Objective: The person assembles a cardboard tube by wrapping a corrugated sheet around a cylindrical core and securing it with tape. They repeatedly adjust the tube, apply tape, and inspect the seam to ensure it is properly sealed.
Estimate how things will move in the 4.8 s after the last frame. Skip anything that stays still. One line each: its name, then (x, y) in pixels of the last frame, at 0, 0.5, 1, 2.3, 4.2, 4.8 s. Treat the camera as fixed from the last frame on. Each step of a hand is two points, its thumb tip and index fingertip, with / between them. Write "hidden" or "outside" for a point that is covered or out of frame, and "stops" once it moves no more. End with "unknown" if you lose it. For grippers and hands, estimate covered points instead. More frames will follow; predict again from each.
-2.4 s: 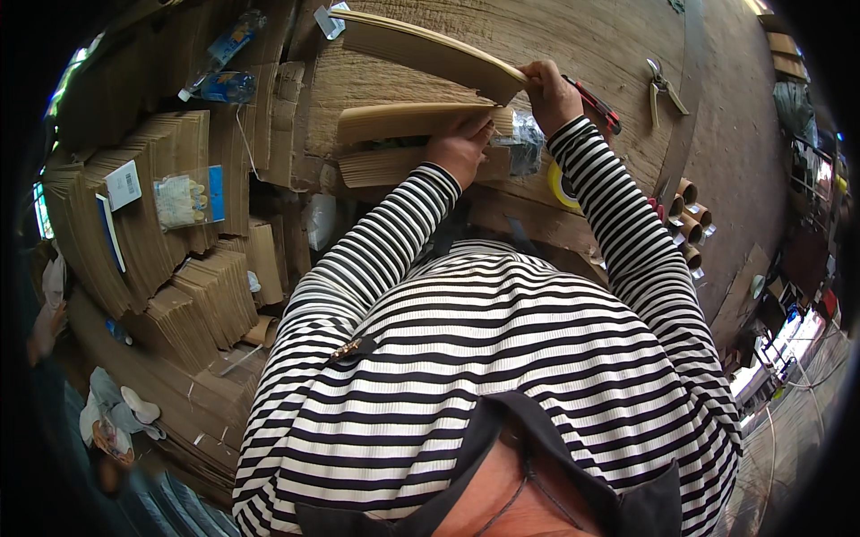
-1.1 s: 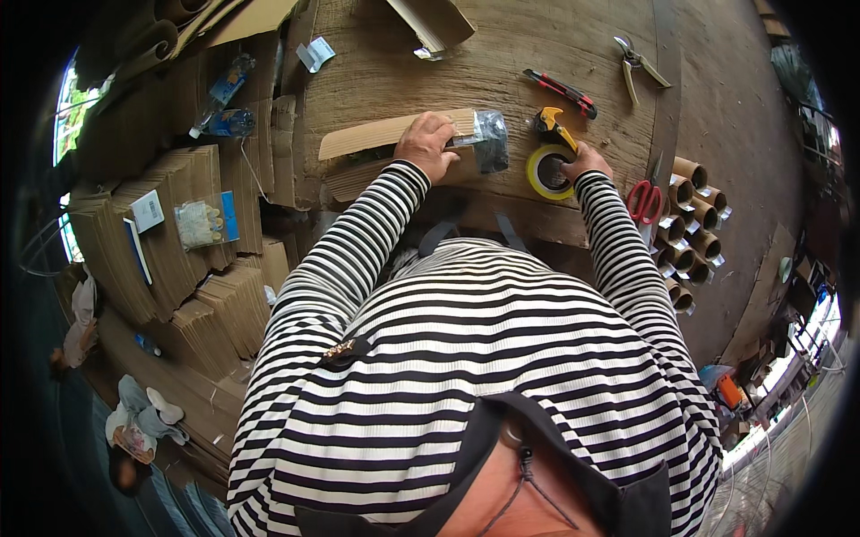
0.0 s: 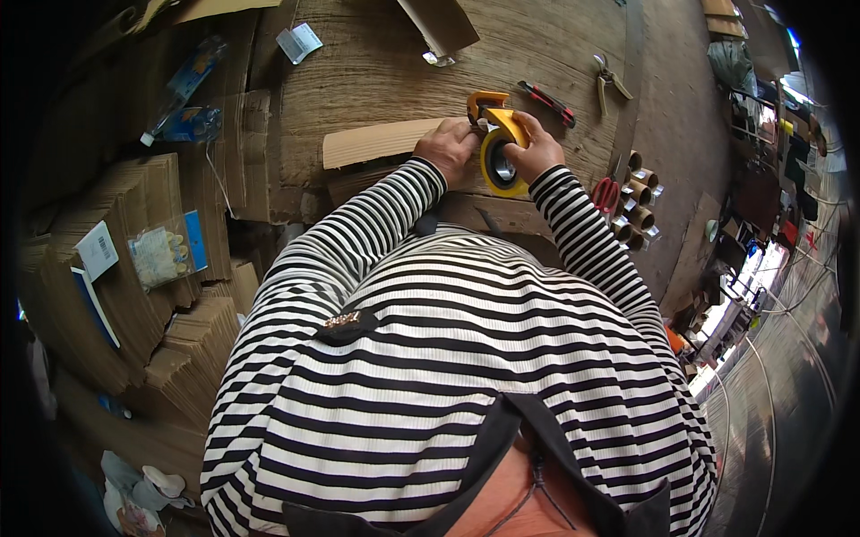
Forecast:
yellow tape dispenser with tape roll: (500, 145) (497, 143) (496, 143) (495, 214) (561, 183) (561, 183)
left hand: (474, 160)/(474, 138) (471, 154)/(475, 137) (472, 149)/(481, 132) (466, 157)/(470, 126) (446, 155)/(443, 119) (296, 168)/(299, 151)
right hand: (505, 146)/(516, 114) (500, 146)/(509, 115) (495, 143)/(505, 110) (492, 219)/(497, 196) (458, 159)/(454, 112) (470, 170)/(450, 125)

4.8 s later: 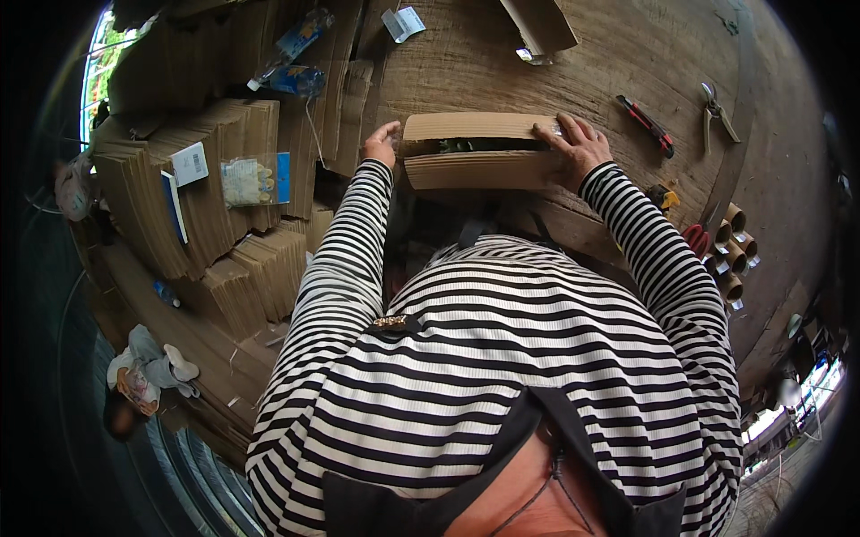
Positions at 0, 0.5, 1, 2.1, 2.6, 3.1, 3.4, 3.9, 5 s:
plastic-wrapped pot in a cardboard sleeve (tube core): (486, 149) (509, 154) (501, 149) (443, 150) (516, 147) (586, 150) (581, 151) (580, 147) (560, 143)
corrugated cardboard outer sheet: (540, 24) (540, 24) (540, 24) (539, 137) (485, 151) (496, 154) (494, 150) stops
left hand: (394, 135)/(401, 121) (460, 119)/(456, 93) (538, 157)/(535, 115) (394, 135)/(379, 122) (529, 175)/(538, 133) (525, 191)/(529, 130) (528, 173)/(526, 121) (534, 171)/(525, 117) (534, 182)/(541, 111)
right hand: (554, 177)/(540, 125) (552, 186)/(541, 135) (550, 179)/(551, 132) (622, 121)/(615, 114) (571, 125)/(564, 120) (588, 176)/(606, 156) (570, 187)/(573, 180) (560, 179)/(571, 181) (549, 178)/(547, 185)

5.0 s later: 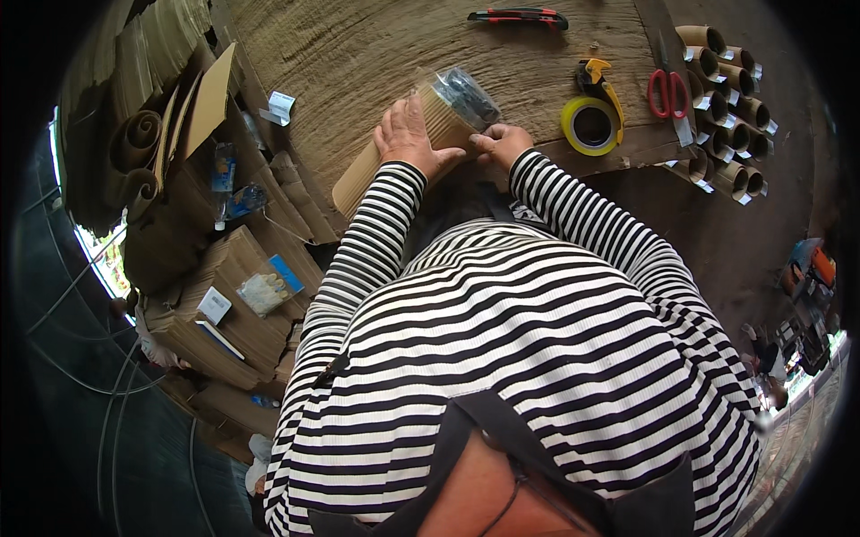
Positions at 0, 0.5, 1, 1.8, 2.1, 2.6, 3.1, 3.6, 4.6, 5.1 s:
left hand: (458, 153)/(411, 93) (464, 155)/(414, 99) (472, 156)/(419, 100) (478, 161)/(435, 112) (472, 162)/(430, 111) (468, 156)/(421, 108) (461, 152)/(429, 88) (460, 151)/(427, 85) (465, 151)/(429, 88) (466, 148)/(423, 80)
right hand: (470, 140)/(477, 145) (477, 140)/(482, 147) (489, 137)/(498, 142) (485, 141)/(455, 98) (480, 141)/(451, 100) (490, 129)/(479, 80) (605, 120)/(618, 101) (477, 135)/(501, 129) (501, 138)/(511, 117) (599, 108)/(619, 81)

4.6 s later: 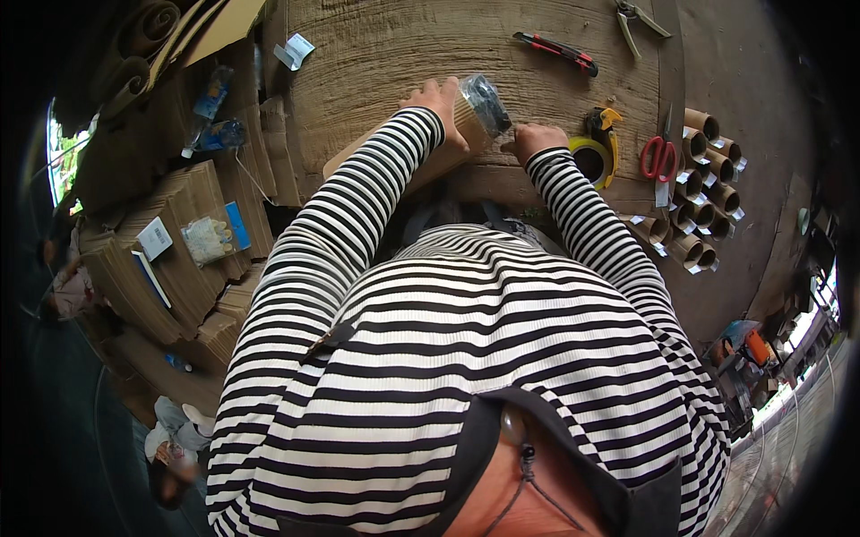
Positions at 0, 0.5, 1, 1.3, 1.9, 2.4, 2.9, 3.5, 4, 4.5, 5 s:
plastic-wrapped pot in a cardboard sleeve (tube core): (485, 107) (486, 103) (484, 102) (474, 92) (474, 92) (485, 94) (482, 89) (495, 96) (484, 84) (465, 68) (467, 67)
corrugated cardboard outer sheet: (410, 145) (405, 143) (403, 144) (386, 141) (386, 141) (416, 132) (412, 131) (438, 138) (401, 118) (402, 120) (399, 145)
yellow tape dispenser with tape roll: (594, 152) (591, 152) (576, 147) (512, 150) (510, 166) (502, 156) (500, 146) (515, 161) (561, 163) (554, 167) (554, 167)
left hand: (466, 149)/(451, 80) (467, 147)/(450, 71) (466, 117)/(455, 91) (477, 105)/(488, 126) (441, 46)/(432, 52) (459, 85)/(448, 83) (474, 137)/(470, 68) (468, 137)/(468, 63) (479, 116)/(466, 46) (449, 101)/(432, 46) (356, 157)/(358, 143)
right hand: (501, 148)/(515, 133) (596, 150)/(622, 133) (581, 160)/(590, 126) (536, 188)/(549, 127) (537, 200)/(544, 149) (520, 197)/(527, 154) (515, 190)/(518, 152) (511, 187)/(512, 153) (569, 164)/(592, 146) (501, 126)/(499, 101) (467, 76)/(486, 48)

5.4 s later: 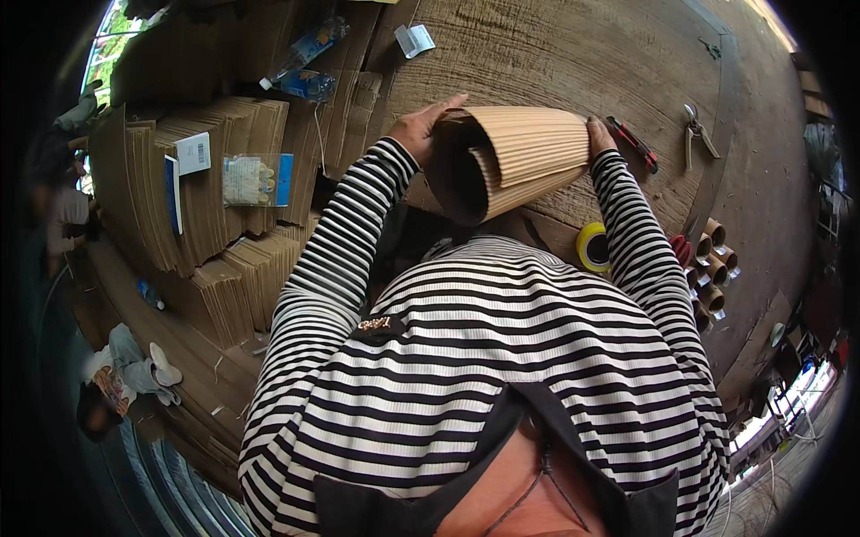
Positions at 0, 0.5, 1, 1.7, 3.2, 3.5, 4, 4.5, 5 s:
plastic-wrapped pot in a cardboard sleeve (tube core): (464, 168) (578, 188) (582, 198) (554, 231) (588, 135) (588, 135) (588, 135) (569, 121) (586, 134)
corrugated cardboard outer sheet: (511, 158) (586, 185) (595, 193) (574, 198) (544, 200) (544, 200) (544, 200) (527, 188) (566, 190)
yellow tape dispenser with tape roll: (597, 244) (597, 244) (597, 244) (597, 244) (649, 220) (636, 219) (609, 251) (606, 245) (607, 242)
left hand: (460, 128)/(461, 102) (595, 151)/(612, 131) (606, 159)/(613, 137) (565, 210)/(571, 182) (612, 152)/(604, 170) (616, 170)/(612, 178) (461, 129)/(449, 143) (478, 233)/(485, 217) (547, 262)/(579, 269)
right hand: (588, 115)/(583, 112) (615, 122)/(590, 122) (615, 220)/(634, 195) (600, 238)/(617, 217) (649, 256)/(679, 211) (642, 260)/(668, 212) (624, 272)/(626, 219) (619, 260)/(617, 205) (619, 255)/(612, 202)

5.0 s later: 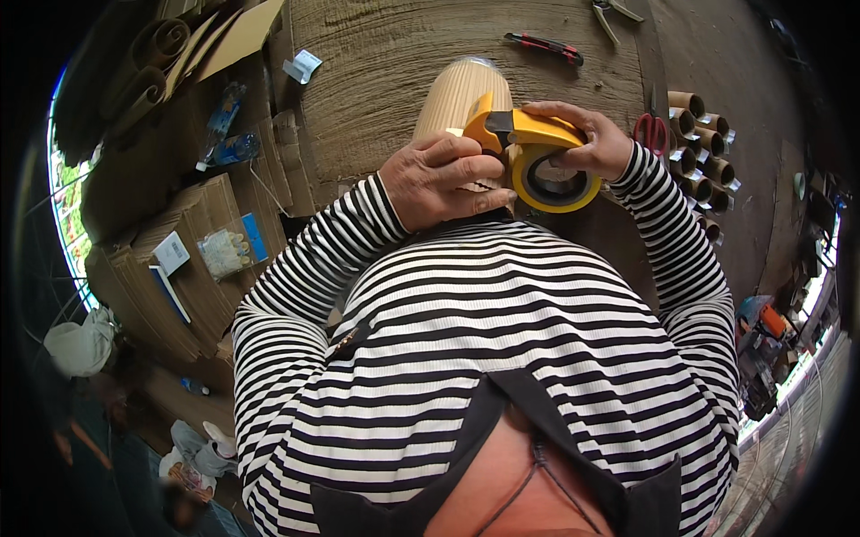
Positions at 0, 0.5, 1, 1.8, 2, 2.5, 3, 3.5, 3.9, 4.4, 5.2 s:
plastic-wrapped pot in a cardboard sleeve (tube core): (474, 62) (485, 59) (487, 58) (441, 58) (425, 59) (385, 69) (382, 72) (374, 58) (358, 60) (309, 23) hidden
corrugated cardboard outer sheet: (462, 124) (474, 126) (472, 116) (430, 131) (403, 135) (374, 157) (370, 155) (351, 134) (350, 65) (338, 49) (390, 96)
yellow tape dispenser with tape roll: (540, 154) (557, 155) (545, 154) (538, 175) (494, 149) (472, 162) (431, 172) (501, 106) (506, 84) (541, 123) (559, 116)
left hand: (475, 202)/(507, 194) (461, 200)/(476, 187) (458, 183)/(484, 169) (388, 178)/(394, 147) (368, 182)/(353, 145) (345, 214)/(329, 175) (351, 213)/(329, 178) (322, 177)/(322, 163) (318, 90)/(310, 76) (341, 48)/(318, 40) (325, 63)/(322, 74)
right hand: (557, 161)/(526, 112) (569, 177)/(546, 119) (555, 176)/(534, 123) (552, 189)/(526, 144) (503, 159)/(470, 115) (488, 174)/(457, 142) (455, 166)/(435, 149) (498, 101)/(501, 70) (515, 75)/(513, 79) (545, 122)/(563, 111) (464, 132)/(464, 69)

